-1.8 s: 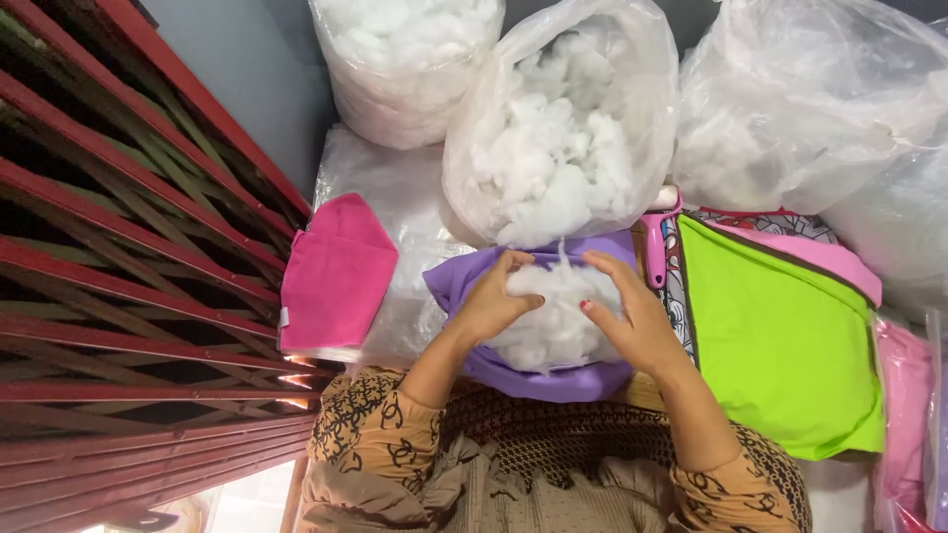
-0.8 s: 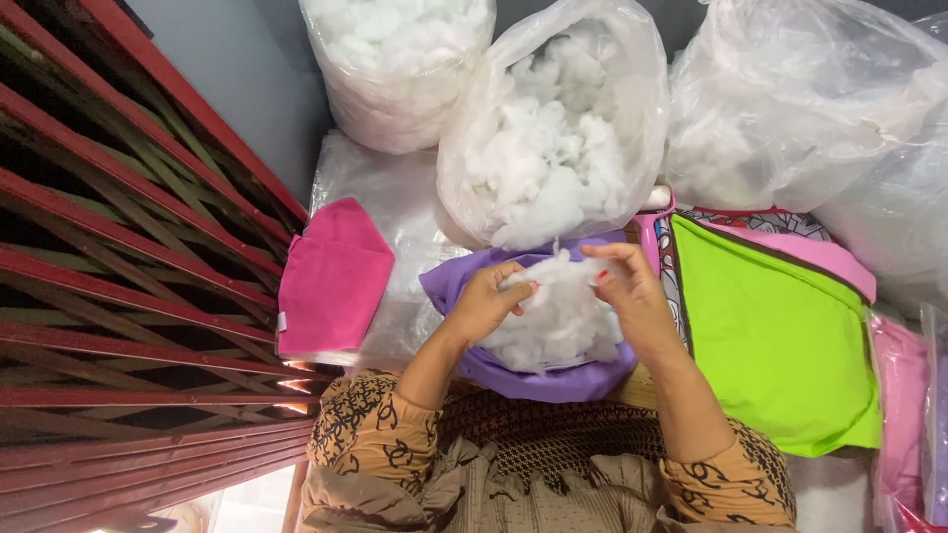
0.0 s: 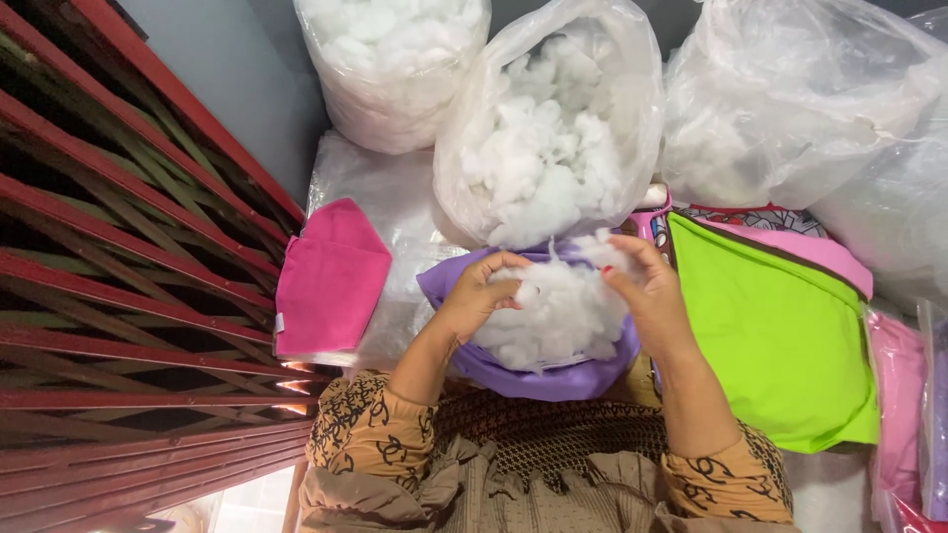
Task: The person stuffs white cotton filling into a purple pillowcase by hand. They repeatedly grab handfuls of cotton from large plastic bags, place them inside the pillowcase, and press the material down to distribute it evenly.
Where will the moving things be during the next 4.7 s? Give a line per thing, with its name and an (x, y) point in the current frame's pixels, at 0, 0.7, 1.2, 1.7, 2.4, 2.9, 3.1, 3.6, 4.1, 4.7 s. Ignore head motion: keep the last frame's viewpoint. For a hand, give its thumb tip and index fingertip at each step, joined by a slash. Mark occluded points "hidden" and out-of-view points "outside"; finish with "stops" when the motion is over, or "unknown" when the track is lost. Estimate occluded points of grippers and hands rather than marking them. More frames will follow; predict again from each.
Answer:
clump of white cotton filling: (552, 311) (554, 309) (541, 316) (547, 307) (545, 311) (539, 317) stops
left hand: (519, 285)/(530, 265) (506, 273)/(505, 255) (535, 294)/(540, 278) (506, 268)/(501, 255) (488, 261)/(484, 251) (531, 336)/(530, 294) (531, 345)/(524, 300) (525, 334)/(520, 293) (514, 324)/(512, 293) (523, 339)/(519, 301)
right hand: (604, 268)/(612, 235) (629, 277)/(639, 266) (568, 292)/(566, 287) (623, 269)/(622, 247) (645, 271)/(645, 270) (535, 333)/(528, 296) (547, 335)/(545, 299) (544, 329)/(552, 296) (549, 356)/(541, 318) (537, 323)/(538, 291)

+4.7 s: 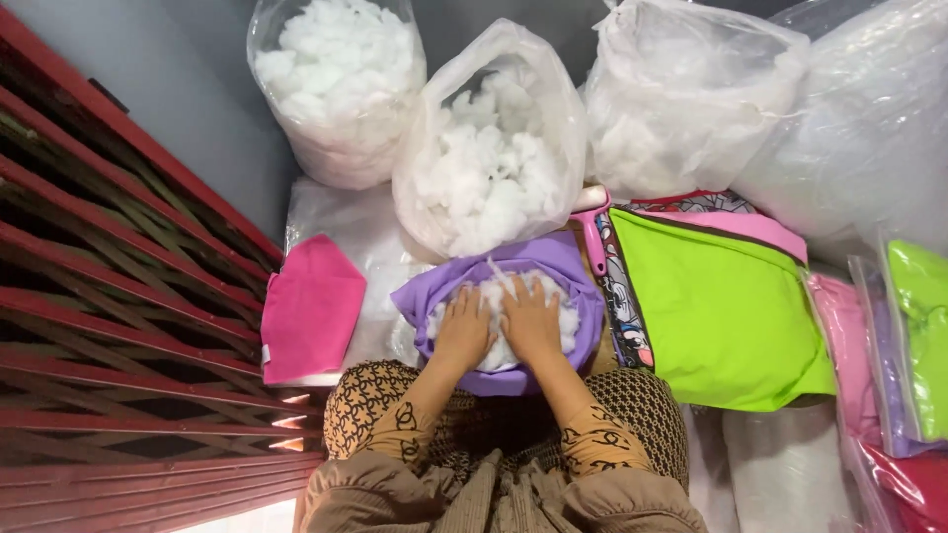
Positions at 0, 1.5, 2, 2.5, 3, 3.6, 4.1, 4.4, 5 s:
clump of white cotton filling: (501, 317) (511, 320) (501, 321) (500, 316) (502, 312) (506, 313) (505, 309) (505, 309) (504, 283)
left hand: (494, 337)/(486, 302) (503, 323)/(498, 292) (486, 323)/(484, 286) (497, 372)/(500, 296) (497, 342)/(499, 287) (509, 326)/(503, 292) (429, 321)/(425, 321) (433, 337)/(430, 338) (411, 291)/(409, 298)
right hand: (502, 318)/(501, 289) (510, 314)/(511, 286) (499, 302)/(500, 270) (504, 345)/(500, 289) (515, 338)/(504, 287) (509, 308)/(515, 276) (603, 284)/(603, 270) (590, 294)/(592, 286) (608, 269)/(608, 258)

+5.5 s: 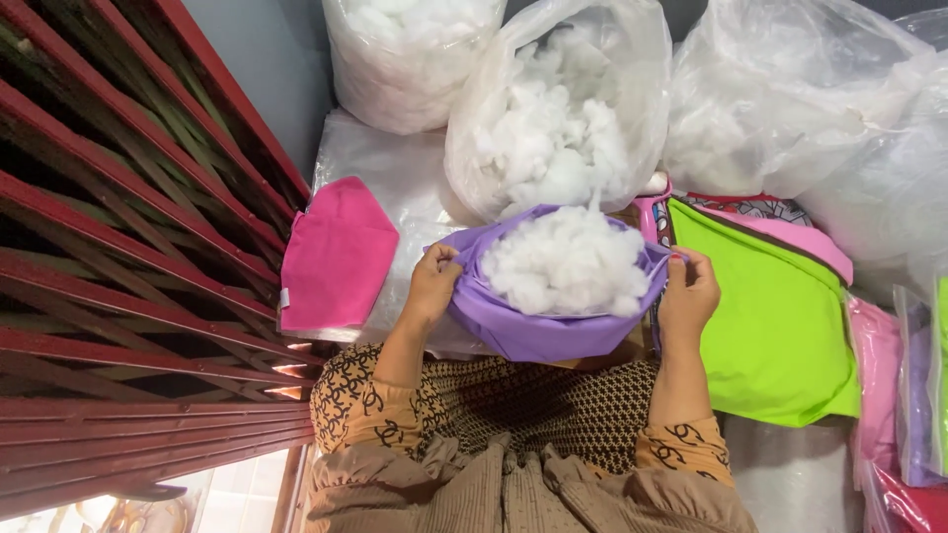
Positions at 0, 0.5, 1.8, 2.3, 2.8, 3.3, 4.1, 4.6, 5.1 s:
purple pillowcase: (554, 286) (547, 296) (540, 298) (535, 295) (544, 302) (541, 290) (563, 267) (559, 281) (579, 254)
clump of white cotton filling: (566, 264) (560, 276) (544, 297) (551, 291) (566, 298) (541, 294) (554, 253) (556, 272) hidden
left hand: (460, 269)/(463, 260) (477, 284)/(473, 273) (542, 321)/(533, 287) (590, 320)/(593, 276) (540, 288)/(536, 260) (460, 273)/(456, 284) (446, 247)/(457, 234) (469, 272)/(457, 252) (431, 236)/(438, 228)
right hand: (673, 259)/(674, 250) (659, 260)/(659, 252) (549, 296)/(553, 275) (624, 293)/(627, 284) (631, 277)/(641, 259) (534, 309)/(524, 281) (710, 232)/(704, 219) (704, 259)/(690, 255) (796, 229)/(782, 218)

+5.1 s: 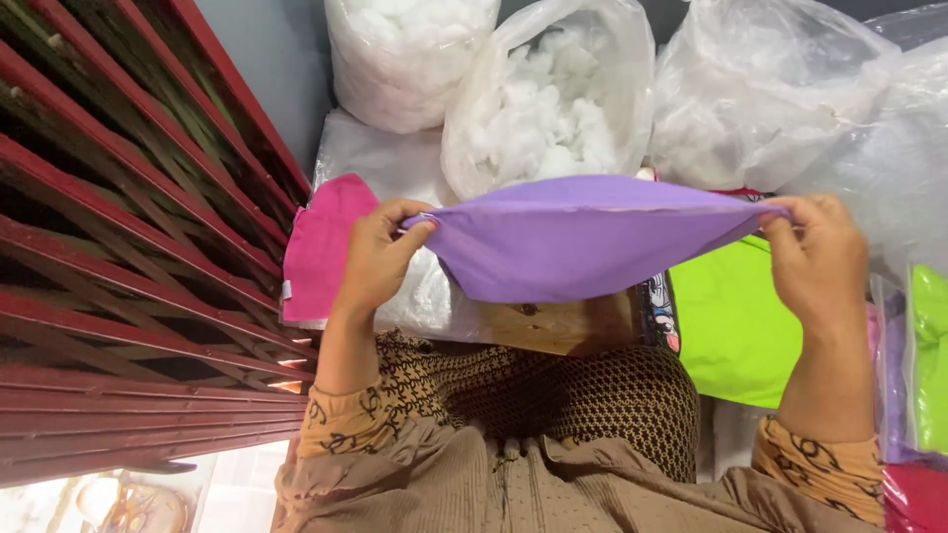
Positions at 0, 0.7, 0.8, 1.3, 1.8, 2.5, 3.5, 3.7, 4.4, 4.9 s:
purple pillowcase: (570, 240) (603, 235) (595, 216) (552, 274) (552, 288) (557, 291) (565, 272) stops
left hand: (430, 223)/(437, 216) (412, 136)/(410, 149) (401, 150)/(400, 161) (503, 362)/(493, 364) (534, 334)/(530, 321) (540, 326)/(536, 309) (482, 211)/(460, 199) (503, 213)/(485, 223) (506, 141)/(505, 151) (556, 267)/(521, 240)
right hand: (772, 215)/(759, 206) (845, 161)/(833, 157) (867, 153)/(850, 166) (710, 314)/(705, 319) (549, 289)/(552, 272) (551, 286)/(561, 274) (556, 202)/(571, 177) (546, 229)/(539, 209) (599, 139)/(595, 118) (552, 237)/(569, 218)

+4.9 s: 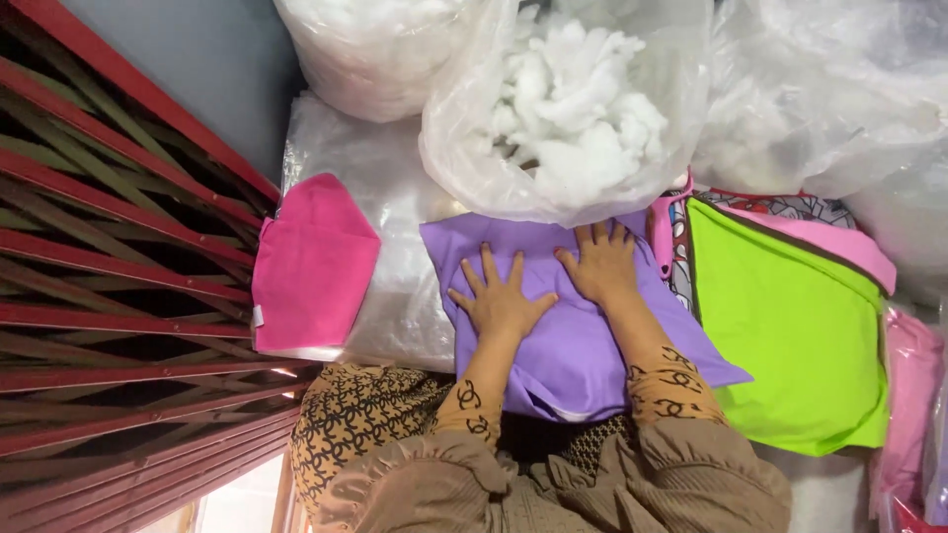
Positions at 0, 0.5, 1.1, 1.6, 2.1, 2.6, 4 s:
purple pillowcase: (566, 311) (557, 301) (546, 303) (531, 292) (526, 302) (537, 306) (571, 313)
left hand: (557, 295)/(518, 257) (521, 279)/(505, 261) (487, 313)/(484, 310) (470, 289)/(469, 289) (460, 239)/(427, 261) (465, 231)/(459, 225) (584, 253)/(586, 243)
right hand: (556, 248)/(577, 223) (520, 228)/(528, 231) (478, 272)/(464, 255) (455, 257)/(440, 243) (476, 225)/(481, 209) (500, 236)/(499, 211) (600, 278)/(615, 220)

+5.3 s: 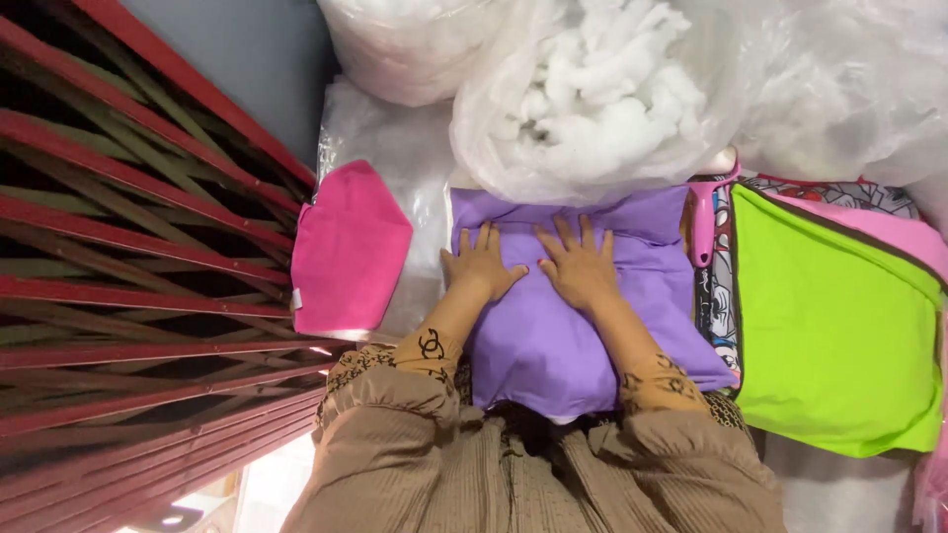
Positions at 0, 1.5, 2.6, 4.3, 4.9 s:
purple pillowcase: (581, 299) (569, 281) (662, 243) (772, 375) (656, 302)
left hand: (523, 266)/(495, 228) (599, 417)/(594, 339) (343, 235)/(383, 224) (375, 318)/(352, 349) (439, 363)/(418, 381)
right hand: (540, 260)/(537, 232) (683, 353)/(683, 295) outside unknown

